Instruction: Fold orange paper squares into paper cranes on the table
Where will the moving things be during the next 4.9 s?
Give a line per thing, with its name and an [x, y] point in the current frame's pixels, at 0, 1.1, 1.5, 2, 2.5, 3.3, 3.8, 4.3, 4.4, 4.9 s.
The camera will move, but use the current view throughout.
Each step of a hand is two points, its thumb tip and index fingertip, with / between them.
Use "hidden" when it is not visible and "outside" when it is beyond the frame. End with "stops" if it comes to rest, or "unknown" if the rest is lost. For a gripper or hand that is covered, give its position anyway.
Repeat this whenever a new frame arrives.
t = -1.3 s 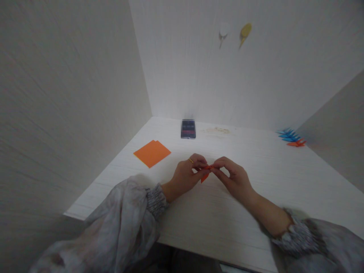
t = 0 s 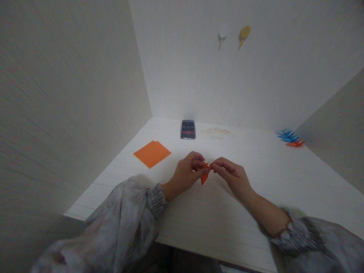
left hand: [210, 170]/[203, 161] [210, 169]/[202, 160] [211, 170]/[203, 161] [211, 169]/[209, 168] [208, 167]/[207, 166] [207, 168]/[206, 167] [212, 171]/[205, 167] [210, 169]/[211, 167] [210, 168]/[210, 166] [212, 168]/[207, 173]

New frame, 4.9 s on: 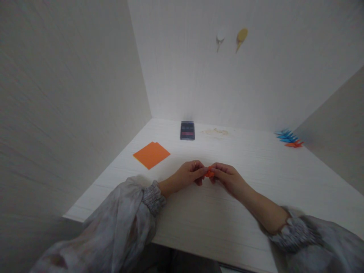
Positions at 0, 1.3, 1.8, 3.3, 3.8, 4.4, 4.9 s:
left hand: [209, 168]/[205, 173] [209, 167]/[206, 175] [209, 168]/[208, 169] [213, 184]/[211, 176] stops
right hand: [210, 168]/[210, 174] [213, 167]/[213, 175] [213, 168]/[213, 175] [213, 171]/[207, 171] [213, 171]/[207, 170] [214, 169]/[207, 168] [214, 167]/[207, 165]

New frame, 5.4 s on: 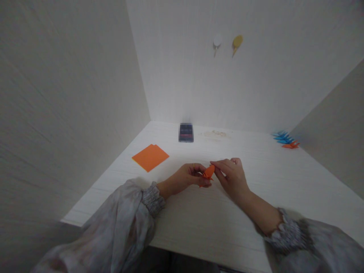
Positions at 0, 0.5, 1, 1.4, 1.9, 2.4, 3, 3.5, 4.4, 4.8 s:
orange paper crane: [209, 172] [205, 165] [204, 164] [205, 168] [208, 172] [204, 168] stops
left hand: [210, 184]/[209, 176] [208, 174]/[206, 168] [205, 166]/[206, 164] [198, 157]/[205, 165] [208, 181]/[209, 163] [208, 174]/[204, 162] [209, 176]/[205, 167] stops
right hand: [214, 167]/[210, 163] [212, 167]/[209, 162] [204, 173]/[202, 175] [209, 174]/[208, 176] [214, 173]/[214, 177] [215, 165]/[211, 167] [211, 171]/[205, 167] [211, 170]/[205, 167] [212, 167]/[210, 175] [213, 167]/[209, 172]

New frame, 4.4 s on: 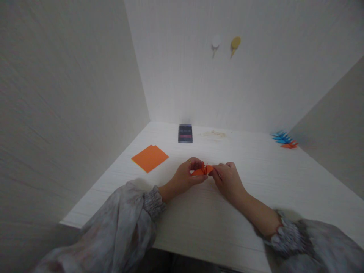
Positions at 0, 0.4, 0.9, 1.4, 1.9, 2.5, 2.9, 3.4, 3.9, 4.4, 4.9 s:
left hand: [208, 177]/[204, 168] [207, 176]/[202, 167] [207, 175]/[202, 166] [206, 174]/[201, 165] [206, 174]/[202, 165] [205, 173]/[203, 164] [209, 177]/[202, 161] [209, 178]/[202, 176] [207, 173]/[204, 173] [203, 174]/[200, 157] [209, 187]/[206, 160]
right hand: [212, 169]/[210, 176] [212, 168]/[209, 173] [212, 168]/[208, 175] [209, 170]/[207, 173] [213, 168]/[211, 173] [208, 171]/[209, 168] [211, 168]/[212, 170] [213, 168]/[214, 171] [216, 165]/[214, 168] [213, 169]/[211, 171] [212, 172]/[210, 173]

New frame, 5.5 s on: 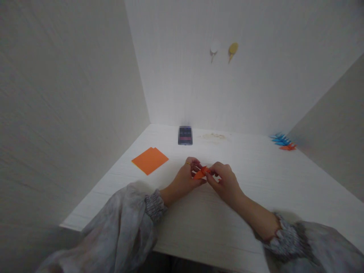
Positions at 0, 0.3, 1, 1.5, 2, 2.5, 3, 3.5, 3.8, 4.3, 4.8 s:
orange paper crane: [202, 172] [208, 169] [208, 171] [207, 171] [207, 171] [206, 170] [219, 166] [263, 161] [308, 160] [300, 153] [300, 152]
left hand: [209, 182]/[200, 165] [208, 177]/[201, 174] [207, 178]/[204, 177] [208, 179]/[203, 178] [208, 182]/[202, 179] [207, 181]/[202, 179] [203, 171]/[201, 171] [208, 173]/[206, 172] stops
right hand: [207, 173]/[209, 175] [213, 171]/[214, 174] [212, 171]/[212, 175] [212, 171]/[212, 174] [212, 171]/[212, 174] [211, 170]/[212, 171] [221, 166]/[220, 168] [269, 161]/[266, 162] [313, 160]/[312, 162] [307, 154]/[309, 154] [305, 153]/[308, 153]

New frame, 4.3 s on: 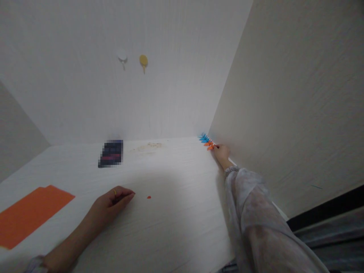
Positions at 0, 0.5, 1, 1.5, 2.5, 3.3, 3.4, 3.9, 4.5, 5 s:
orange paper square: [30, 214] [30, 214] [30, 214] [30, 214] [30, 214] [30, 214] [30, 214] [33, 217] [57, 209] [109, 200]
left hand: [134, 196]/[134, 197] [134, 195]/[133, 197] [134, 196]/[134, 197] [134, 196]/[134, 198] [128, 196]/[130, 196] [105, 197]/[108, 191] [93, 198]/[91, 186] [77, 197]/[77, 198] [86, 195]/[85, 197] [118, 208]/[125, 200]

